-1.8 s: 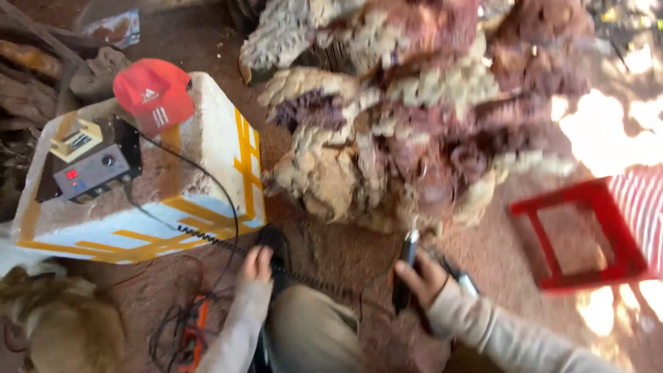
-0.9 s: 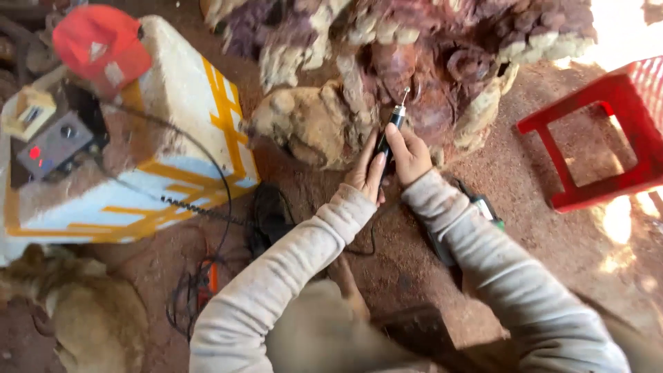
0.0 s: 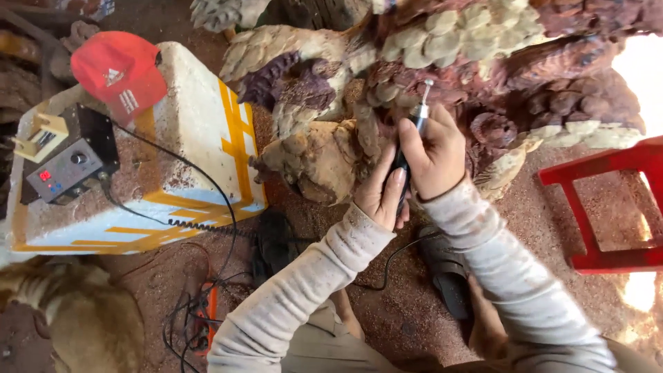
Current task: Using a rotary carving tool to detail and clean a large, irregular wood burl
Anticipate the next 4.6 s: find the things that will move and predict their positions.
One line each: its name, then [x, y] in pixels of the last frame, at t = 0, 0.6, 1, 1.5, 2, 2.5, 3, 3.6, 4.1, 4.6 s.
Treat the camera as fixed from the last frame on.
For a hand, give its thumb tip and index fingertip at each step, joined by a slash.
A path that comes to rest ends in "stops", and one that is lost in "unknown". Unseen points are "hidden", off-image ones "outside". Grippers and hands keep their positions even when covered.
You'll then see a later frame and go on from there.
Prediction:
black rotary carving handpiece: [406, 157] [404, 153] [409, 152] [407, 153] [437, 170] [439, 171] [438, 169] [449, 165] [473, 168] [471, 169]
left hand: [398, 172]/[394, 138] [399, 169]/[394, 132] [407, 164]/[399, 123] [407, 167]/[398, 124] [445, 174]/[418, 121] [444, 177]/[408, 120] [452, 185]/[406, 126] [465, 175]/[435, 117] [494, 184]/[445, 120] [489, 187]/[445, 120]
right hand: [403, 121]/[407, 140] [406, 114]/[418, 146] [414, 107]/[416, 142] [412, 107]/[414, 144] [411, 105]/[415, 138] [419, 108]/[421, 133] [429, 113]/[418, 132] [438, 105]/[425, 131] [454, 96]/[449, 127] [454, 95]/[443, 126]

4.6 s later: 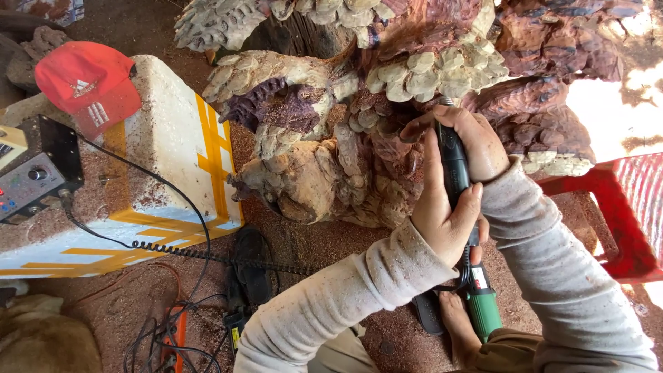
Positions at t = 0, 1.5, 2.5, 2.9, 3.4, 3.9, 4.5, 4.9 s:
black rotary carving handpiece: [456, 174] [414, 171] [414, 166] [412, 166] [411, 167] [409, 169] [407, 169] [404, 171]
left hand: [473, 188]/[432, 131] [426, 172]/[399, 125] [418, 178]/[404, 148] [414, 177]/[400, 148] [414, 178]/[400, 149] [411, 179]/[399, 151] [406, 178]/[395, 148] [400, 179]/[392, 147]
right hand: [438, 110]/[430, 137] [401, 119]/[404, 148] [396, 132]/[425, 154] [394, 130]/[424, 156] [392, 130]/[424, 158] [391, 132]/[424, 161] [390, 132]/[424, 159] [391, 136]/[425, 167]

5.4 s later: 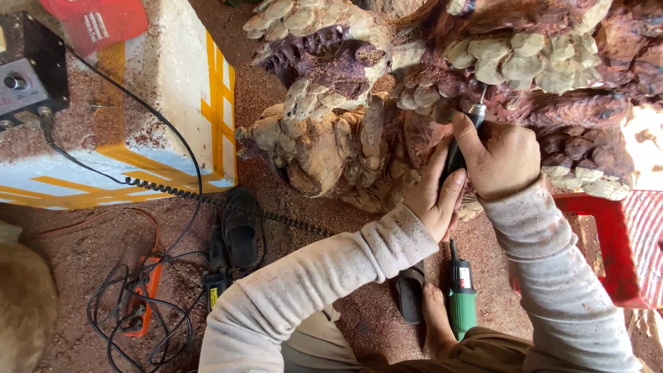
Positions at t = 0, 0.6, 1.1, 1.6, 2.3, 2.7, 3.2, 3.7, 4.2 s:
black rotary carving handpiece: [456, 157] [450, 159] [430, 136] [423, 130] [420, 128] [418, 128] [418, 127] [410, 129] [377, 155]
left hand: [459, 172]/[451, 137] [453, 165]/[443, 132] [433, 150]/[433, 103] [427, 142]/[444, 94] [425, 144]/[445, 94] [422, 145]/[442, 95] [418, 142]/[437, 90] [410, 146]/[428, 98] [373, 174]/[380, 132]
right hand: [454, 113]/[480, 162] [445, 113]/[468, 158] [441, 98]/[431, 124] [449, 93]/[425, 126] [448, 93]/[421, 125] [444, 94]/[417, 123] [444, 94]/[419, 120] [439, 94]/[415, 116] [441, 123]/[455, 91]

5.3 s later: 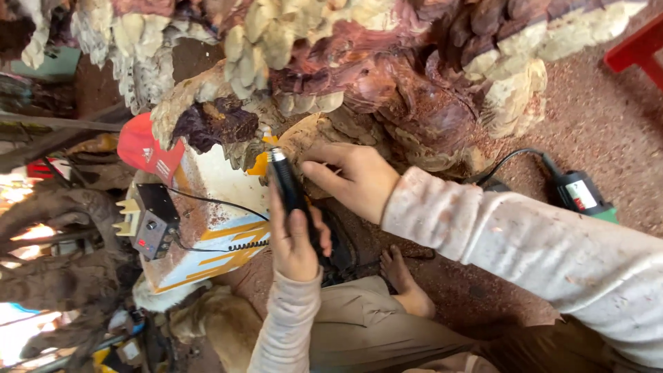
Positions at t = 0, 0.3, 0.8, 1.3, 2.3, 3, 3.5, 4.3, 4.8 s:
black rotary carving handpiece: [292, 202] [320, 195] [342, 176] [335, 163] [353, 160] [358, 161] [354, 160] [350, 161] [366, 160]
left hand: [290, 211]/[266, 179] [314, 201]/[297, 165] [349, 186]/[313, 141] [327, 178]/[286, 127] [351, 187]/[291, 111] [377, 185]/[289, 128] [371, 181]/[287, 122] [358, 178]/[297, 120] [387, 185]/[322, 131]
right hand: [310, 165]/[305, 156] [288, 165]/[312, 172] [301, 128]/[327, 141] [288, 114]/[307, 131] [312, 93]/[322, 118] [323, 93]/[324, 111] [320, 94]/[322, 115] [306, 102]/[318, 118] [328, 113]/[343, 131]

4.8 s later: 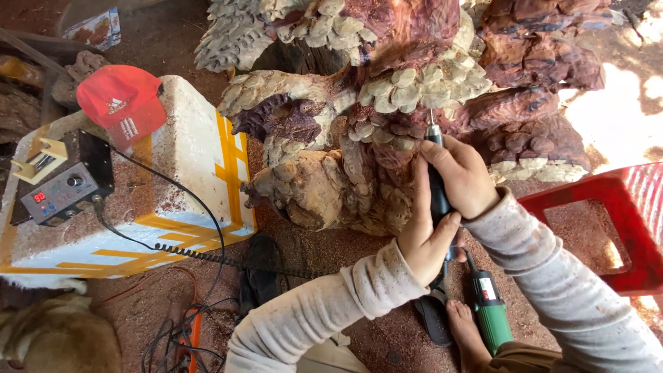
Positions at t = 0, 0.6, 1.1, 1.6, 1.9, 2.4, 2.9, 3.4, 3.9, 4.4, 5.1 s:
black rotary carving handpiece: [438, 190] [409, 201] [416, 192] [423, 194] [429, 194] [437, 194] [441, 193] [442, 195] [445, 194] [446, 194] [451, 194]
left hand: [455, 211]/[419, 155] [421, 213]/[396, 174] [428, 203]/[406, 162] [435, 203]/[408, 162] [441, 198]/[410, 159] [448, 195]/[410, 158] [457, 196]/[419, 158] [458, 196]/[418, 158] [459, 195]/[420, 158] [460, 192]/[422, 151] [468, 203]/[427, 151]
right hand: [418, 147]/[417, 165] [398, 167]/[412, 172] [405, 154]/[421, 167] [407, 151]/[423, 166] [404, 149]/[421, 162] [406, 147]/[423, 161] [406, 150]/[423, 162] [408, 150]/[423, 161] [408, 149]/[427, 160] [411, 151]/[428, 162] [425, 149]/[433, 160]

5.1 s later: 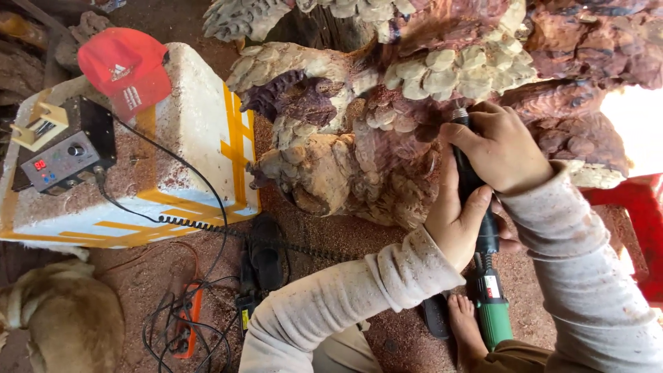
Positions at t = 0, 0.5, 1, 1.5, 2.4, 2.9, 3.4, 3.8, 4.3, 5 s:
black rotary carving handpiece: [471, 182] [453, 192] [438, 176] [439, 181] [476, 186] [472, 183] [479, 193] [477, 189] [475, 188] [473, 197]
left hand: [490, 194]/[452, 133] [463, 196]/[437, 149] [443, 188]/[430, 146] [448, 193]/[431, 151] [489, 188]/[463, 145] [484, 190]/[453, 148] [488, 199]/[454, 156] [489, 197]/[456, 152] [487, 191]/[450, 150] [476, 198]/[442, 159]
right hand: [448, 131]/[455, 144] [428, 150]/[448, 159] [429, 133]/[442, 152] [431, 139]/[445, 152] [452, 132]/[461, 148] [449, 132]/[456, 144] [446, 139]/[447, 149] [446, 134]/[445, 146] [446, 133]/[449, 145] [442, 145]/[451, 154]

